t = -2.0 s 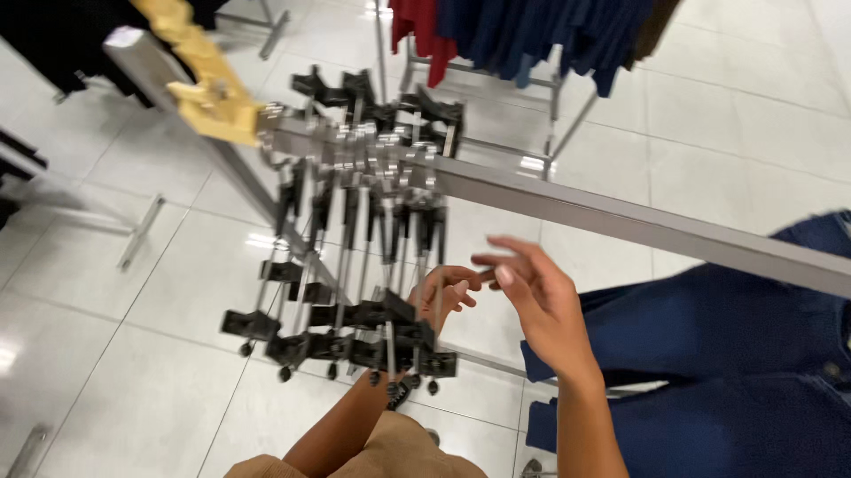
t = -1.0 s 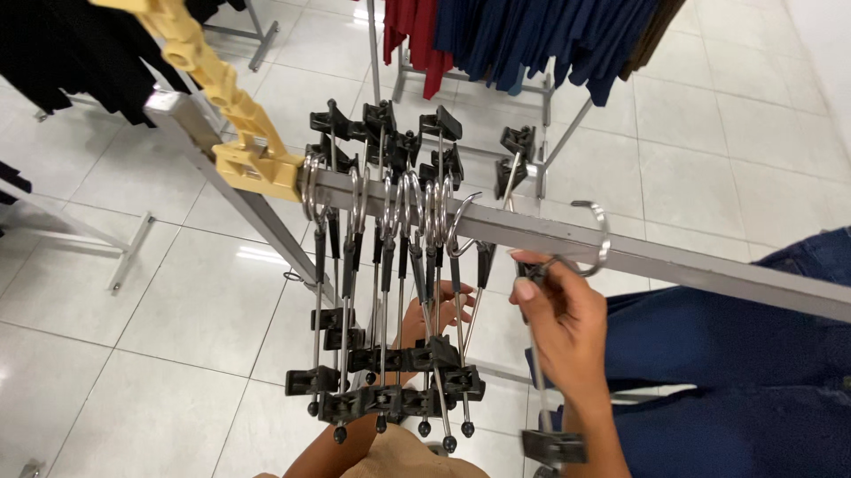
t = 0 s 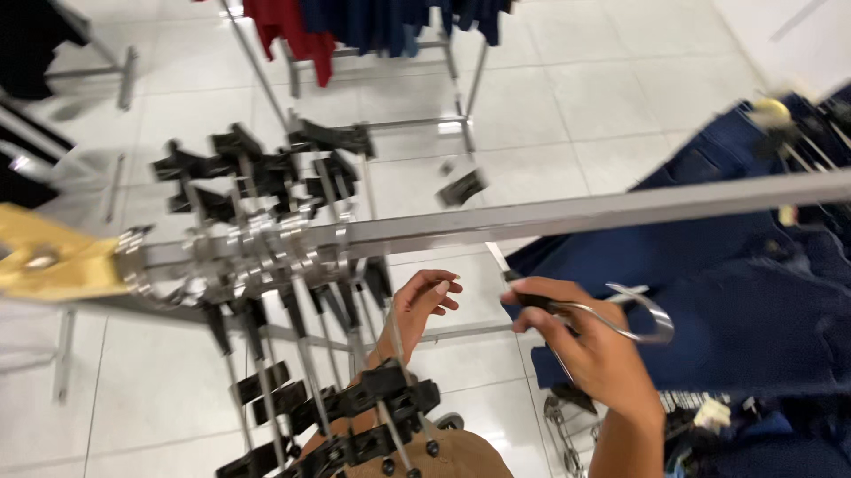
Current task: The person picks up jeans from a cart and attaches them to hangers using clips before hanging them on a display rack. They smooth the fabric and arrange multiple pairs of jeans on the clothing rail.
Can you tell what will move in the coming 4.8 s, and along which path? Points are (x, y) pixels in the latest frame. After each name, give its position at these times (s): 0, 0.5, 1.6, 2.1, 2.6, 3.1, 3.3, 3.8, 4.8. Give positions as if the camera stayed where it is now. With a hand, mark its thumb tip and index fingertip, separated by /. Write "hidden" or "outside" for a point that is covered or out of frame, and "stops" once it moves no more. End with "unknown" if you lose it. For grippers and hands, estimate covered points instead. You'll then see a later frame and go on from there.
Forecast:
metal clip hanger with black clips: (535, 300) (557, 371) outside outside outside outside stops
left hand: (444, 284)/(455, 278) (501, 331)/(513, 304) outside outside outside outside outside outside outside/(815, 471)
right hand: (538, 312)/(527, 286) (570, 378)/(561, 363) outside outside outside outside outside outside outside

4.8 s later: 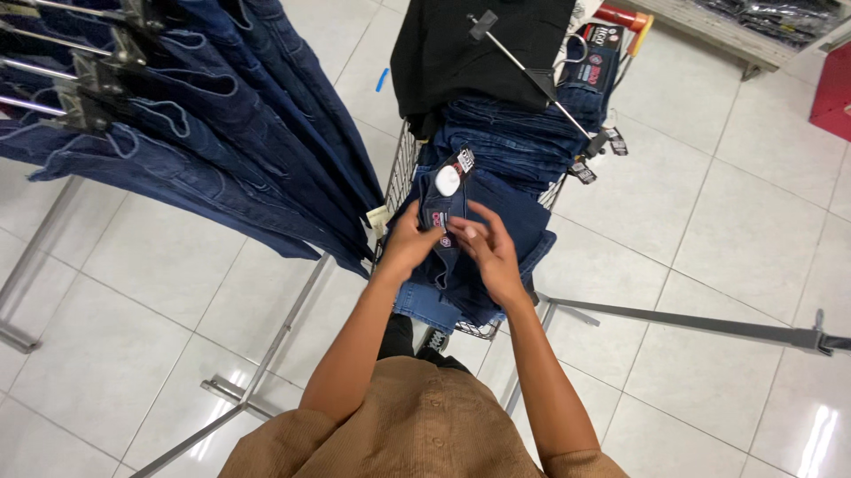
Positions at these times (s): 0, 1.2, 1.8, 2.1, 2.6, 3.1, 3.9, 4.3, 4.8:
dark blue faded jeans: (476, 239) (478, 242) (490, 263) (489, 264) (461, 250) (465, 251) (464, 253) (459, 257) (457, 265)
left hand: (448, 233)/(432, 199) (378, 187)/(375, 164) (388, 207)/(385, 198) (388, 205)/(385, 195) (407, 202)/(403, 191) (419, 209)/(424, 176) (438, 206)/(441, 184) (458, 274)/(442, 262) (431, 265)/(416, 252)
right hand: (472, 233)/(474, 203) (623, 285)/(632, 289) (683, 342)/(691, 345) (641, 321)/(659, 318) (477, 225)/(483, 205) (457, 220)/(461, 157) (471, 242)/(493, 215) (446, 256)/(467, 231) (455, 262)/(442, 256)

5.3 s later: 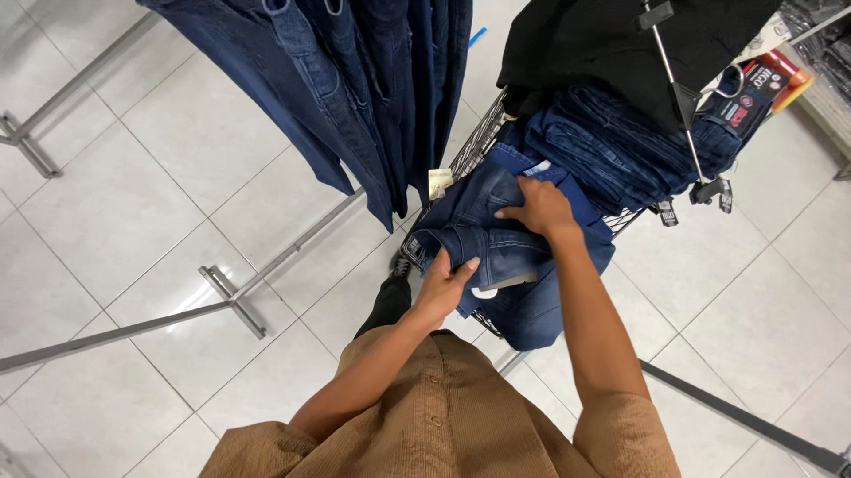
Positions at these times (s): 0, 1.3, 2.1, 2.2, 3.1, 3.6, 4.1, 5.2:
metal clip hanger with black clips: (683, 102) (683, 102) (683, 102) (683, 102) (683, 102) (679, 109) (589, 172) (541, 175)
dark blue faded jeans: (505, 252) (414, 317) (512, 251) (510, 247) (512, 248) (518, 237) (516, 230) (517, 229)
left hand: (472, 259)/(461, 236) (310, 211)/(316, 204) (474, 134)/(482, 131) (475, 138)/(476, 119) (466, 156)/(459, 143) (460, 150)/(458, 139) (475, 158)/(485, 143) (474, 152)/(479, 151)
right hand: (500, 219)/(516, 187) (529, 363)/(540, 377) (609, 259)/(621, 261) (600, 263)/(608, 266) (774, 64)/(779, 55) (631, 28)/(647, 25) (527, 150)/(528, 117) (491, 167)/(496, 144)

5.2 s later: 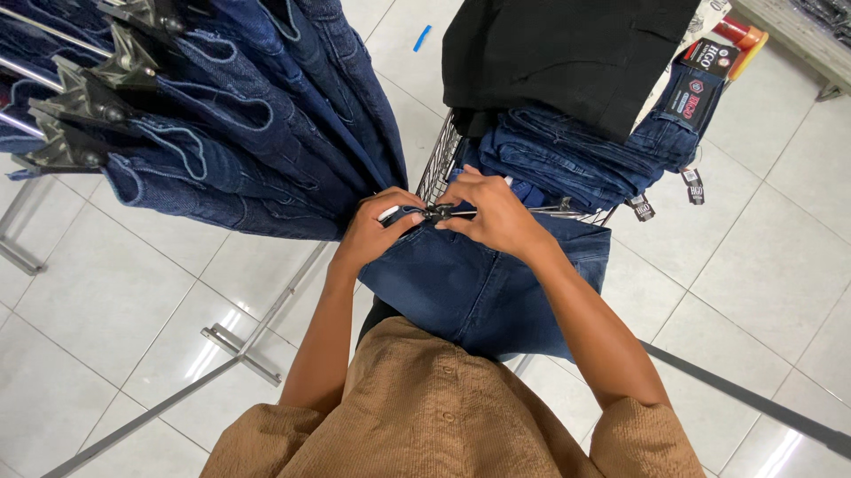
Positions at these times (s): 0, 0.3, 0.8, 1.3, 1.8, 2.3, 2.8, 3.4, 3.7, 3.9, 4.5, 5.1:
metal clip hanger with black clips: (500, 208) (496, 207) (495, 208) (500, 191) (501, 194) (500, 197) (502, 204) (512, 206) (516, 205) (518, 205) (497, 188) (510, 191)
left hand: (421, 213)/(426, 211) (420, 210)/(421, 210) (416, 204)/(416, 206) (415, 194)/(413, 183) (441, 189)/(420, 153) (441, 190)/(434, 174) (444, 192)/(437, 174) (451, 191)/(447, 172) (451, 193)/(448, 171) (455, 187)/(449, 167) (437, 178)/(432, 162) (494, 201)/(489, 177)
right hand: (441, 226)/(441, 203) (435, 222)/(435, 196) (434, 220)/(432, 188) (479, 238)/(478, 220) (559, 202)/(581, 205) (571, 198)/(583, 201) (582, 216)/(584, 222) (592, 222)/(589, 233) (592, 224)/(592, 233) (596, 222)/(598, 231) (583, 217)/(605, 217) (577, 239)/(586, 238)

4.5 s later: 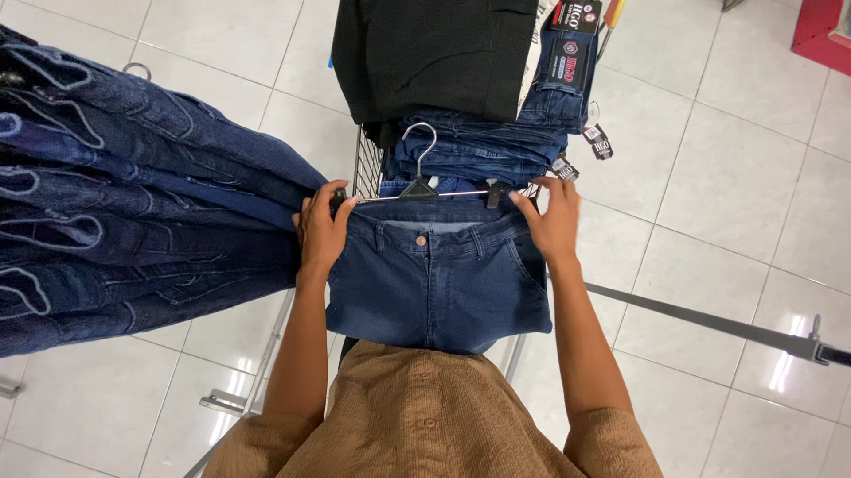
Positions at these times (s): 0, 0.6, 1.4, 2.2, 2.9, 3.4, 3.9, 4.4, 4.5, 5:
left hand: (356, 198)/(348, 183) (415, 206)/(401, 185) (516, 191)/(511, 185) (520, 192)/(518, 183) (519, 188)/(516, 184) (522, 195)/(518, 190) (524, 199)/(520, 193) (502, 233)/(494, 213) (502, 228)/(494, 218) (500, 223)/(500, 217)
right hand: (509, 195)/(531, 188) (513, 216)/(521, 212) (509, 224)/(520, 224) (516, 223)/(521, 226) (516, 215)/(521, 221) (521, 210)/(530, 214) (524, 207)/(532, 220) (523, 202)/(528, 206) (513, 202)/(519, 193) (506, 204)/(513, 201)

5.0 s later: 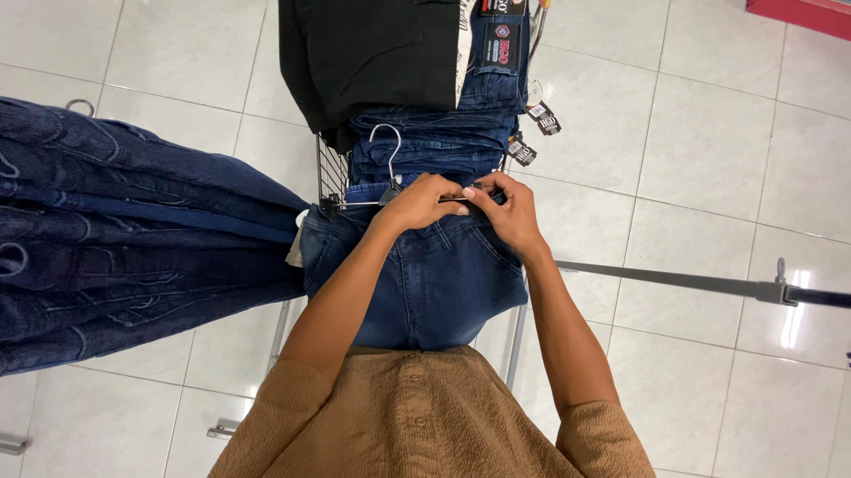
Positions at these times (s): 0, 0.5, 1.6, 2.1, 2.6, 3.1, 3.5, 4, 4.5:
metal clip hanger with black clips: (394, 195) (393, 196) (400, 205) (401, 217) (400, 236) (378, 287) (332, 354) (297, 449) (173, 459)
dark blue faded jeans: (412, 276) (409, 277) (414, 285) (414, 292) (405, 303) (384, 336) (358, 385) (310, 455) (175, 473)
left hand: (463, 210)/(464, 204) (437, 201)/(439, 192) (324, 197)/(307, 209) (301, 211)/(307, 226) (293, 229)/(286, 261) (270, 320)/(247, 326) (266, 408)/(253, 384) outside outside
right hand: (465, 190)/(473, 187) (479, 200)/(483, 178) (473, 217)/(487, 208) (478, 233)/(493, 228) (489, 248)/(505, 233) (474, 281)/(486, 250) (424, 344)/(429, 311) (385, 434)/(374, 416) (277, 399)/(243, 396)

